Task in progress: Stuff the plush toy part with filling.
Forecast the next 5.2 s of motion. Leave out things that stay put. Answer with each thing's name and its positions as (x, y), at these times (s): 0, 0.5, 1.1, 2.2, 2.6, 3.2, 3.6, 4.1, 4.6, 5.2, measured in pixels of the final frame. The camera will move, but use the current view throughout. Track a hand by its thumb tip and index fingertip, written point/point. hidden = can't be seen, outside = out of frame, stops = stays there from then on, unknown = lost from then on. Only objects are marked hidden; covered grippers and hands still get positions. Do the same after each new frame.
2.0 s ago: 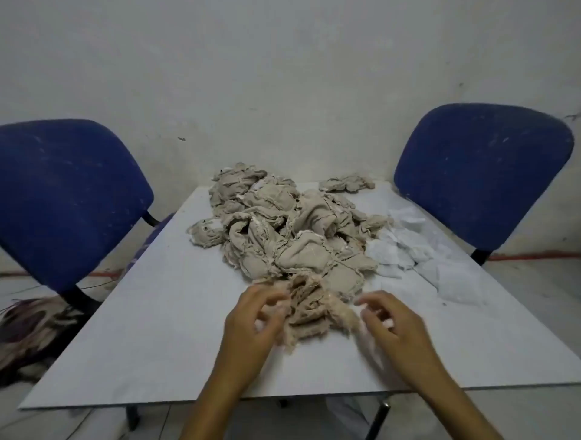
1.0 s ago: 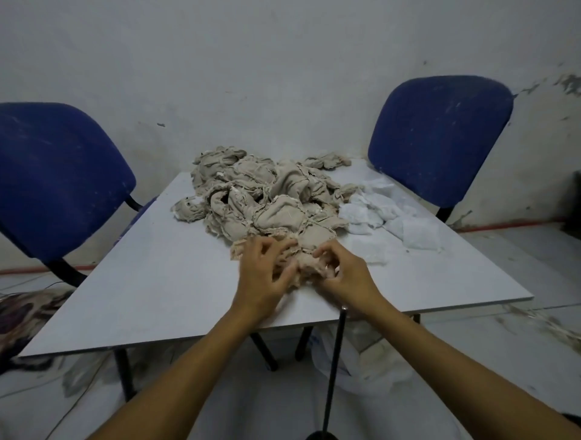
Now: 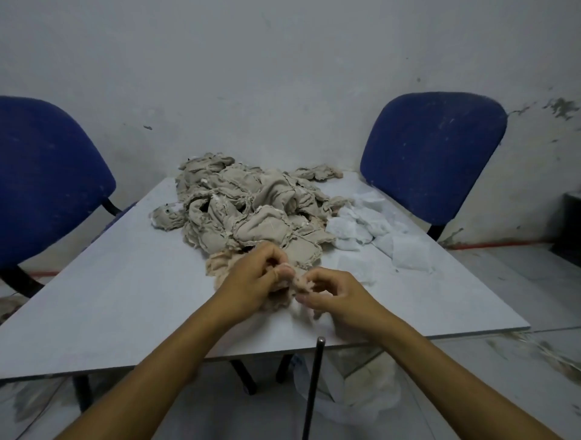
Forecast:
small tan plush toy part: (301, 287) (296, 278) (286, 280) (291, 278) (283, 298) (293, 283) (280, 283) (289, 291) (288, 284) (293, 274)
left hand: (293, 268)/(287, 268) (289, 291)/(287, 287) (268, 277)/(277, 275) (282, 273)/(276, 271) (276, 282)/(290, 272) (290, 273)/(288, 267) (277, 275)/(282, 263) (278, 280)/(287, 271) (291, 282)/(289, 284) (286, 274)/(282, 272)
right hand: (296, 297)/(294, 290) (298, 284)/(304, 281) (294, 281)/(292, 275) (291, 284)/(298, 287) (302, 281)/(297, 266) (307, 286)/(302, 276) (287, 286)/(285, 266) (282, 303)/(282, 295) (297, 277)/(296, 287) (294, 283)/(295, 286)

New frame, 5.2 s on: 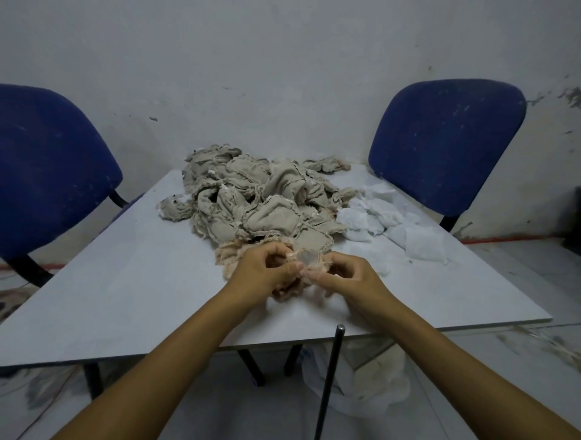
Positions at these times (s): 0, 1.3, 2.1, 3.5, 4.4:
small tan plush toy part: (307, 263) (307, 277) (292, 282) (297, 300) (297, 300)
small tan plush toy part with yellow patch: hidden hidden hidden (298, 257) (311, 258)
left hand: (300, 264)/(295, 261) (304, 270)/(306, 260) (289, 283)/(287, 280) (289, 254)/(286, 259) (305, 260)/(305, 257)
right hand: (309, 272)/(309, 276) (308, 270)/(312, 271) (296, 290)/(293, 271) (308, 268)/(306, 229) (311, 272)/(311, 265)

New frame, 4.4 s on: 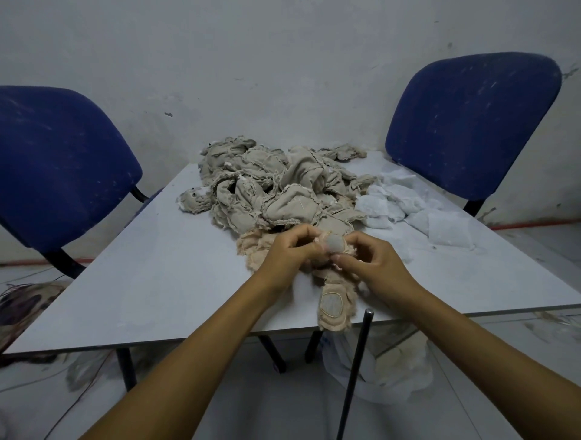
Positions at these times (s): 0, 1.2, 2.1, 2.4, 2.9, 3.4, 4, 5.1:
small tan plush toy part with yellow patch: (333, 245) (333, 242) (334, 248) (326, 241) (333, 240) (305, 258) (319, 268) (332, 249)
left hand: (327, 247)/(327, 244) (328, 262)/(332, 252) (334, 255)/(329, 242) (321, 238)/(317, 232) (327, 229)/(321, 221) (313, 236)/(326, 231) (317, 273)/(319, 253) (317, 249)/(321, 236)
right hand: (333, 258)/(333, 252) (333, 255)/(338, 252) (335, 239)/(340, 241) (327, 236)/(333, 245) (335, 241)/(352, 251) (347, 267)/(337, 244) (320, 272)/(312, 255) (337, 265)/(350, 265)

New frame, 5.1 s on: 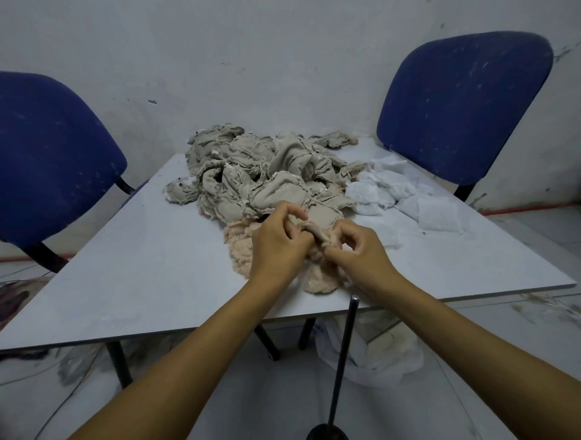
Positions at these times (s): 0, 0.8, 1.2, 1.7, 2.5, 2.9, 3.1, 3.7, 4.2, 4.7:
small tan plush toy part: (320, 279) (320, 279) (320, 279) (320, 279) (320, 279) (320, 279) (320, 279) (320, 279) (322, 271) (330, 255)
left hand: (305, 237)/(308, 224) (304, 235)/(318, 227) (314, 238)/(324, 217) (310, 235)/(326, 215) (310, 231)/(321, 223) (314, 239)/(323, 229) (323, 229)/(325, 219) (307, 230)/(310, 222) (324, 261)/(323, 260) (322, 253)/(319, 252)
right hand: (325, 253)/(338, 253) (315, 241)/(318, 221) (326, 242)/(332, 240) (321, 238)/(328, 239) (326, 235)/(334, 241) (326, 237)/(331, 235) (328, 237)/(340, 239) (315, 250)/(325, 223) (317, 260)/(321, 260) (332, 226)/(334, 261)

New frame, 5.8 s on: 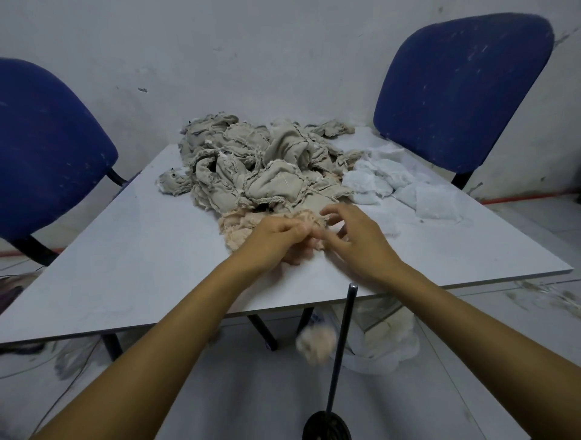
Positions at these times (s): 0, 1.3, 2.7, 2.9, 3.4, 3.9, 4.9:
small tan plush toy part with yellow patch: hidden (316, 259) (316, 259) (316, 259) (316, 259) (322, 283) (327, 380)
small tan plush toy part: hidden (319, 223) (313, 227) (297, 217) (318, 228) (304, 232) (327, 220)
left hand: (307, 227)/(322, 236) (313, 228)/(316, 196) (305, 227)/(301, 223) (287, 220)/(283, 223) (309, 235)/(299, 233) (312, 211)/(313, 228) (323, 210)/(323, 232)
right hand: (324, 232)/(320, 216) (327, 217)/(322, 201) (322, 238)/(318, 236) (314, 239)/(320, 240) (324, 232)/(321, 228) (313, 261)/(305, 246) (317, 233)/(322, 234)

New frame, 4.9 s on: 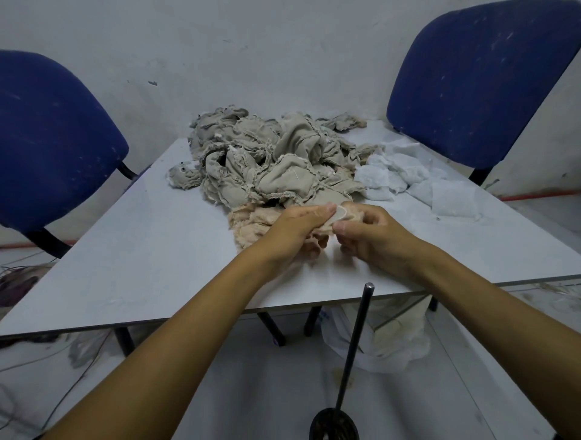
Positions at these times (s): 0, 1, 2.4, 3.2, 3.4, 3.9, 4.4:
small tan plush toy part: (340, 216) (324, 233) (285, 308) hidden hidden hidden hidden
small tan plush toy part: hidden hidden (302, 244) (307, 238) (306, 233) (315, 234) (327, 229)
left hand: (335, 205)/(335, 229) (310, 251)/(318, 236) (305, 214)/(311, 218) (303, 248)/(306, 240) (322, 242)/(317, 232) (306, 223)/(313, 206) (321, 239)/(315, 229)
right hand: (329, 230)/(334, 230) (326, 239)/(325, 229) (314, 245)/(302, 234) (304, 251)/(301, 240) (313, 235)/(313, 238) (314, 252)/(316, 246) (330, 234)/(340, 236)

